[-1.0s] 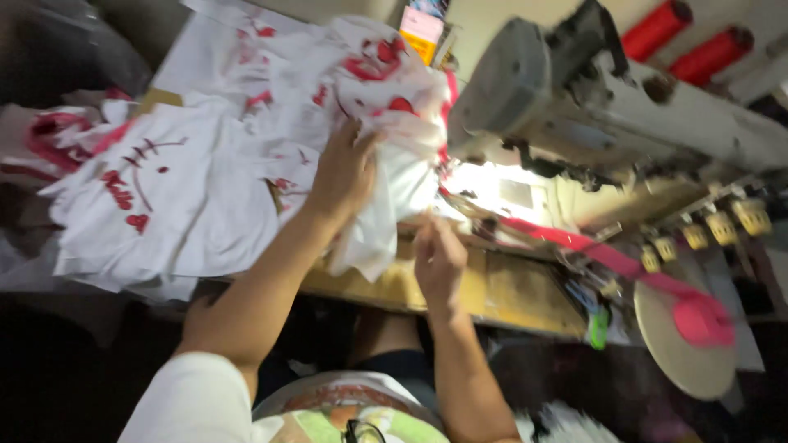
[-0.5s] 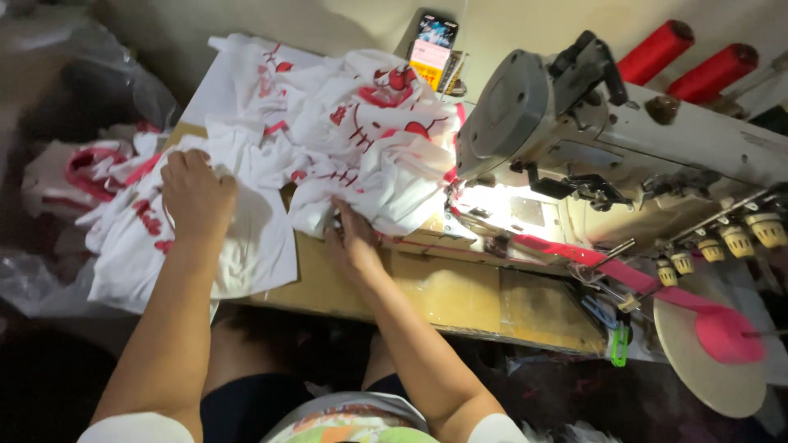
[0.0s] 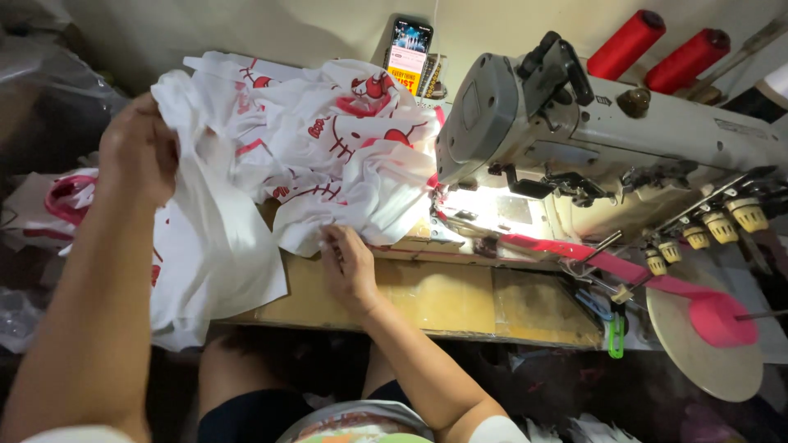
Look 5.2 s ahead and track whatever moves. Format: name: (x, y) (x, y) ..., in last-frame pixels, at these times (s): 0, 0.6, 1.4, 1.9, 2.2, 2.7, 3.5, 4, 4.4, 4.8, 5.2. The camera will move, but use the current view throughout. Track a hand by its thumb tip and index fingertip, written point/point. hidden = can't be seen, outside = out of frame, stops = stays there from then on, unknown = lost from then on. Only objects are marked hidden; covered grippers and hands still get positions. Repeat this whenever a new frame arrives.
white shirt with red cat print: (207, 221) (188, 345) (334, 320) (340, 297) (382, 290) (419, 299) (426, 303) (435, 282) (366, 248) (352, 252) (360, 255)
left hand: (174, 145)/(189, 109) (105, 270)/(156, 258) (278, 273)/(281, 239) (360, 223)/(385, 185) (415, 167)/(423, 152) (406, 231)/(409, 232) (439, 249)/(445, 220) (419, 247)/(427, 237) (345, 249)/(352, 218) (400, 301)/(399, 250) (390, 319)/(388, 272)
right hand: (327, 246)/(323, 226) (339, 319)/(345, 321) (360, 275)/(362, 275) (387, 299)/(391, 290) (412, 315)/(413, 299) (461, 284)/(459, 285) (447, 301)/(446, 304) (455, 275)/(456, 268) (425, 279)/(426, 279) (431, 301)/(431, 305) (444, 320)/(444, 326)

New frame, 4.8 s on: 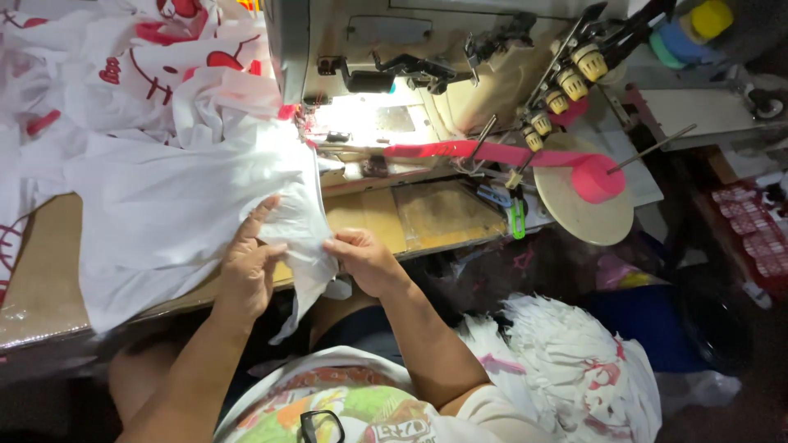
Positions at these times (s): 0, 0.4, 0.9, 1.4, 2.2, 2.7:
white shirt with red cat print: (203, 215) (216, 217) (241, 155) (220, 148) (219, 167) (215, 164)
left hand: (293, 252)/(277, 199) (286, 274)/(270, 226) (259, 154)/(249, 123) (299, 259)/(296, 249) (273, 295)/(290, 280) (269, 297)/(288, 287)
right hand: (323, 242)/(324, 247) (343, 257)/(344, 264) (336, 237)/(337, 243) (320, 211)/(323, 211) (343, 204)/(337, 199) (335, 226)/(332, 231)

